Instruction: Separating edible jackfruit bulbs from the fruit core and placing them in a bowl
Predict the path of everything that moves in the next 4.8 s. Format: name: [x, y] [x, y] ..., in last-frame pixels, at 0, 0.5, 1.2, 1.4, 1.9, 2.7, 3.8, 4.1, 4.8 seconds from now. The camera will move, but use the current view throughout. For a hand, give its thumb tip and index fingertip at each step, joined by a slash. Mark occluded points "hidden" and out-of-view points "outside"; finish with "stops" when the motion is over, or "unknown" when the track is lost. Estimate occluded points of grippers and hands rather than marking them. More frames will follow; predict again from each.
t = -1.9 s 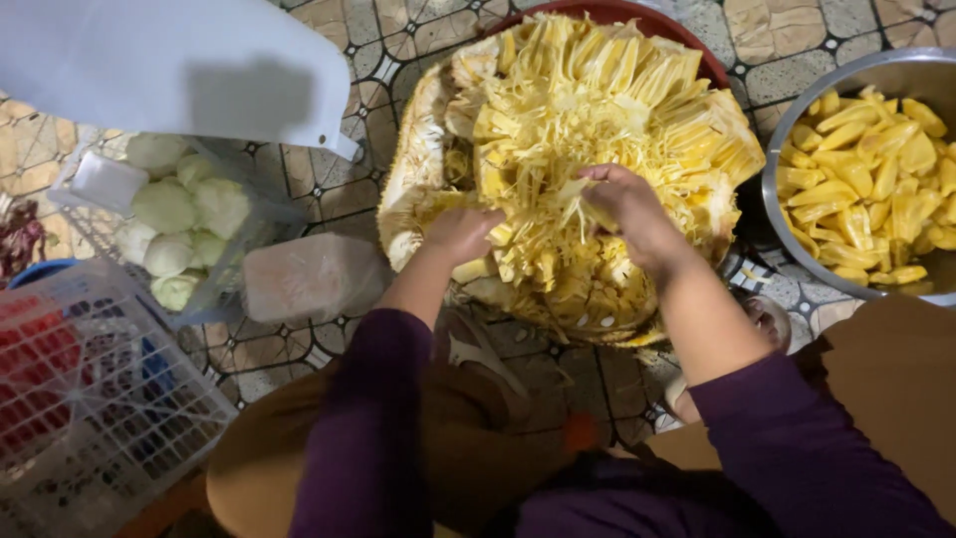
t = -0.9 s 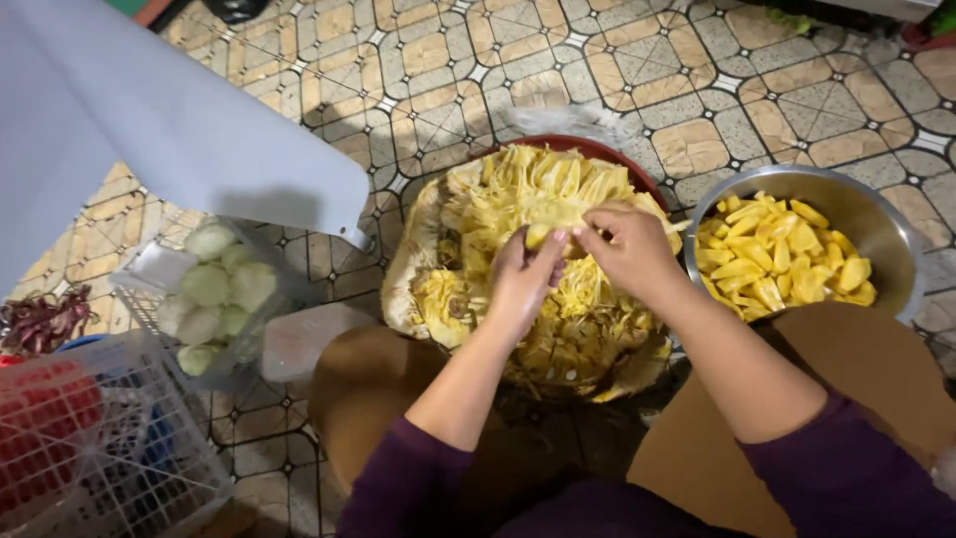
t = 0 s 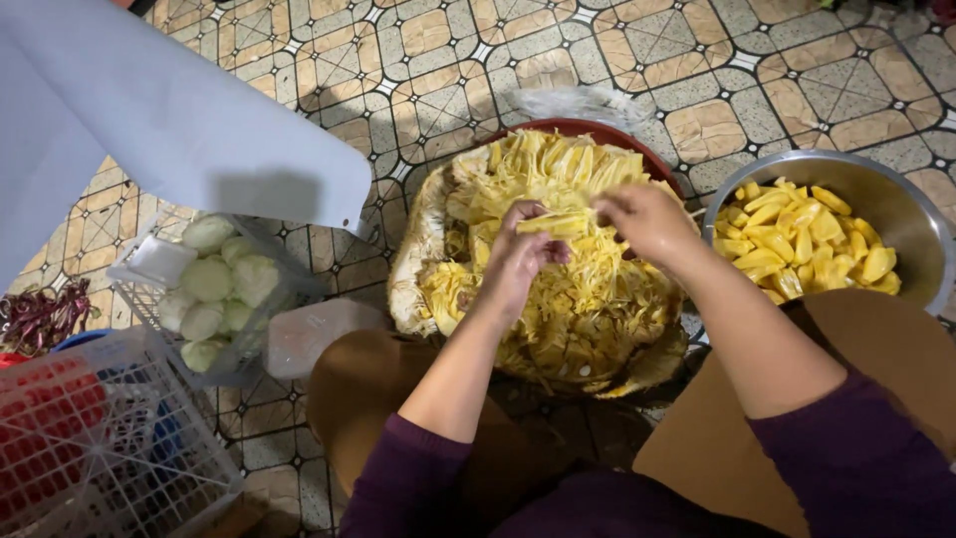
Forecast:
yellow jackfruit bulb: [553, 224] [542, 228] [584, 241] [567, 231] [551, 235] [534, 222] [606, 192] [716, 177] hidden
left hand: [548, 232]/[548, 216] [541, 216]/[533, 210] [592, 249]/[593, 219] [567, 233]/[572, 198] [538, 216]/[569, 230] [527, 215]/[556, 207] [532, 220]/[534, 212] [505, 286]/[504, 249] [566, 226]/[558, 210]
right hand: [605, 200]/[610, 197] [568, 225]/[564, 226] [668, 154]/[650, 162] [631, 182]/[624, 168] [564, 220]/[567, 215] [558, 236]/[557, 229] [599, 216]/[589, 183] [703, 185]/[695, 163] [575, 227]/[572, 193]

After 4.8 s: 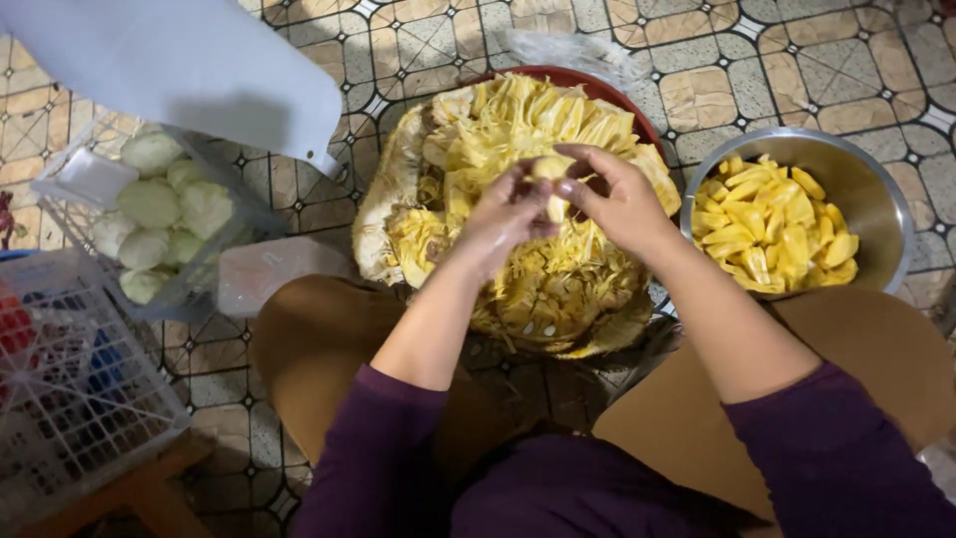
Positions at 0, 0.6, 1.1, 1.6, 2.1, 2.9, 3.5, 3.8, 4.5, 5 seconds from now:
yellow jackfruit bulb: [551, 179] [544, 205] [511, 197] [521, 176] [548, 181] [523, 187] [514, 173] [493, 159] [500, 158] [535, 183]
left hand: [552, 178]/[545, 162] [545, 195]/[551, 207] [506, 164]/[519, 172] [509, 159]/[523, 145] [547, 181]/[550, 164] [513, 159]/[540, 155] [501, 164]/[521, 148] [477, 152]/[503, 128] [481, 152]/[503, 128] [513, 160]/[549, 160]
right hand: [561, 181]/[562, 144] [555, 192]/[556, 191] [571, 196]/[566, 197] [566, 173]/[567, 164] [571, 173]/[575, 172] [588, 164]/[585, 156] [576, 159]/[580, 170] [639, 130]/[624, 135] [559, 199]/[558, 203] [595, 163]/[569, 147]

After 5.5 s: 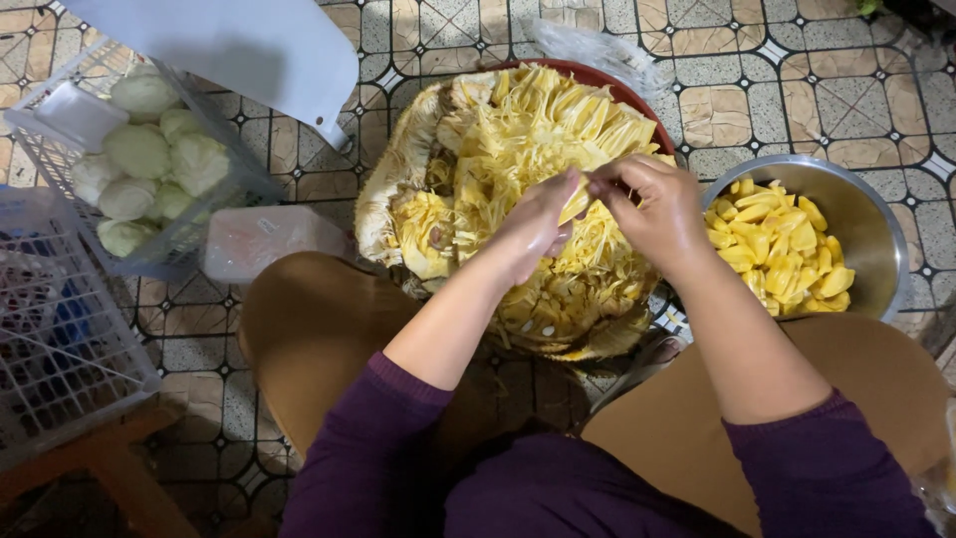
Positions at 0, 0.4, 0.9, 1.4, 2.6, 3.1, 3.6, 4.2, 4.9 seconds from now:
yellow jackfruit bulb: [575, 199] [527, 163] [580, 173] [564, 168] [753, 202] hidden hidden hidden hidden
yellow jackfruit bulb: hidden hidden hidden hidden hidden [544, 150] [580, 192] [583, 163] [587, 183]
left hand: [567, 173]/[588, 200] [509, 146]/[543, 148] [566, 167]/[586, 151] [550, 154]/[574, 142] [490, 202]/[489, 176] [562, 175]/[545, 164] [603, 218]/[575, 198] [593, 180]/[583, 146] [611, 206]/[595, 169]
right hand: [594, 180]/[591, 182] [592, 213]/[585, 211] [600, 173]/[596, 152] [633, 163]/[621, 169] [736, 203]/[746, 184] [636, 193]/[637, 160] [595, 175]/[590, 177] [639, 156]/[638, 156] [618, 167]/[606, 166]

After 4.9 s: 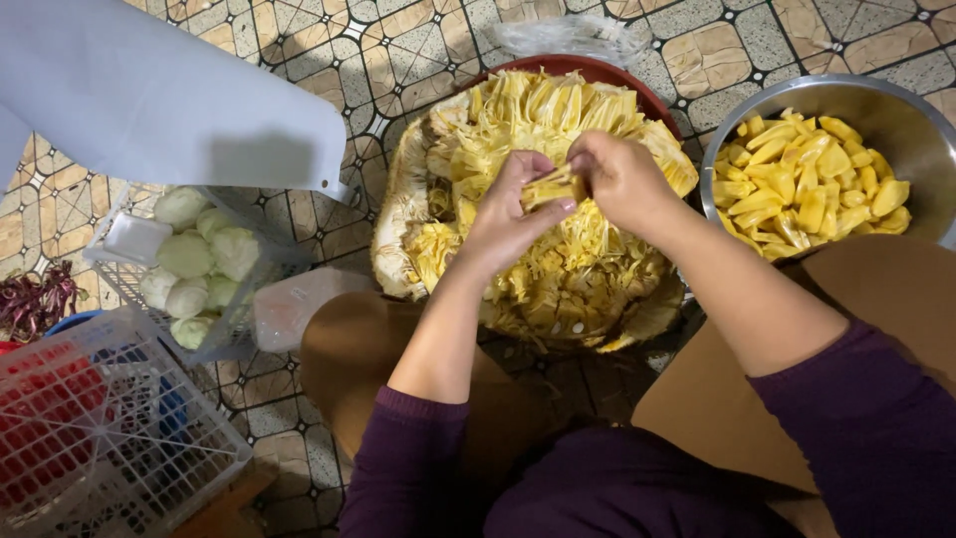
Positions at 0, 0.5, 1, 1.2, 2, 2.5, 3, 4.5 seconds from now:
yellow jackfruit bulb: [553, 188] [553, 179] [548, 189] [542, 183] [751, 125] [752, 146] hidden hidden
left hand: [574, 209]/[553, 175] [542, 183]/[555, 162] [517, 171]/[535, 159] [509, 174]/[522, 158] [563, 226]/[563, 209] [523, 218]/[494, 200] [535, 181]/[512, 168] [541, 169]/[528, 155]
right hand: [584, 162]/[572, 164] [575, 167]/[566, 142] [575, 174]/[570, 171] [595, 167]/[583, 162] [736, 146]/[726, 119] [725, 145]/[737, 123] [590, 165]/[586, 143] [551, 175]/[550, 169]

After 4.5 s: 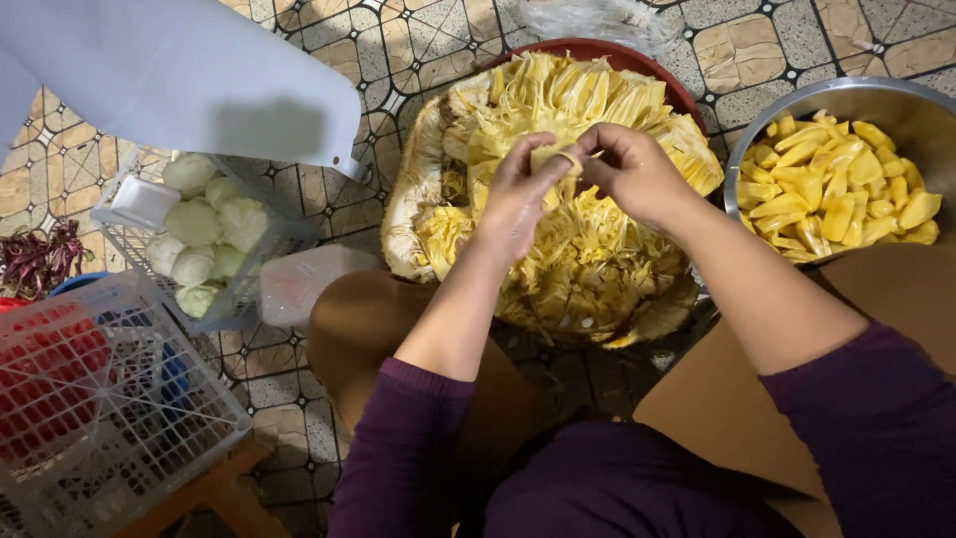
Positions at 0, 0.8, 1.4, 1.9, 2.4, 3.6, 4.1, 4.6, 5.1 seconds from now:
yellow jackfruit bulb: [565, 161] [638, 107] [608, 147] [705, 94] hidden hidden hidden hidden hidden
yellow jackfruit bulb: [544, 161] [545, 172] [576, 186] [558, 176] [578, 161] [576, 149] [570, 146] [563, 156] [571, 142]
left hand: [570, 158]/[555, 143] [560, 171]/[564, 172] [612, 197]/[598, 147] [584, 180]/[581, 164] [585, 203]/[552, 108] [574, 155]/[575, 150] [572, 158]/[569, 136] [549, 140]/[574, 148] [584, 165]/[565, 124]
right hand: [576, 165]/[576, 158] [657, 116]/[645, 99] [603, 155]/[594, 139] [715, 78]/[698, 73] [600, 154]/[602, 131] [602, 140]/[583, 141] [602, 133]/[594, 144] [587, 157]/[580, 151] [600, 139]/[601, 136]

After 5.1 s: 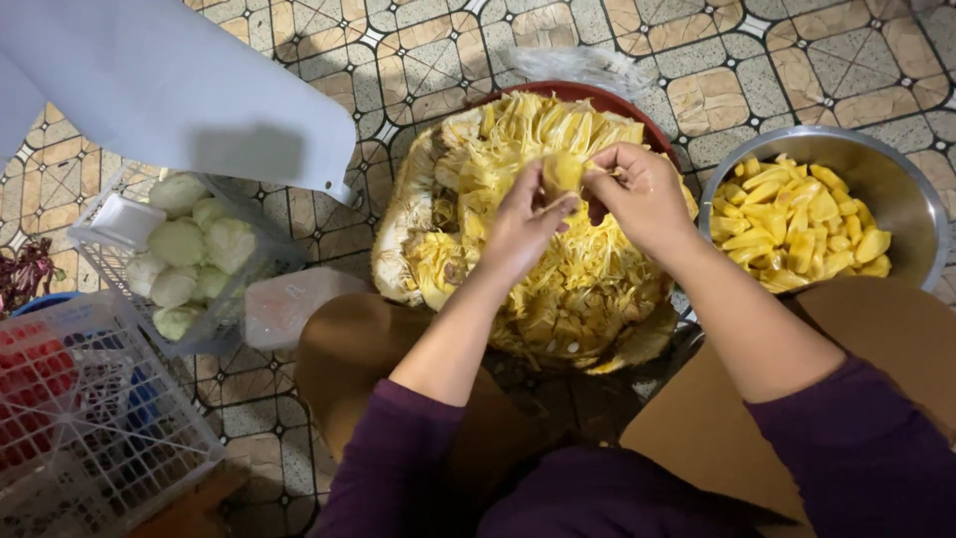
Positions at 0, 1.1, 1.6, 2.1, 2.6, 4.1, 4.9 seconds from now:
yellow jackfruit bulb: [562, 173] [557, 188] [586, 221] [569, 187] [789, 146] hidden hidden
left hand: [575, 194]/[556, 157] [541, 180]/[547, 183] [574, 214]/[584, 205] [522, 170]/[543, 176] [526, 241]/[506, 214] [465, 182]/[460, 195] [473, 198]/[454, 201]
right hand: [588, 172]/[589, 169] [569, 187]/[566, 183] [597, 154]/[589, 160] [571, 192]/[576, 183] [781, 153]/[789, 132] [476, 185]/[465, 173] [486, 187]/[469, 172]

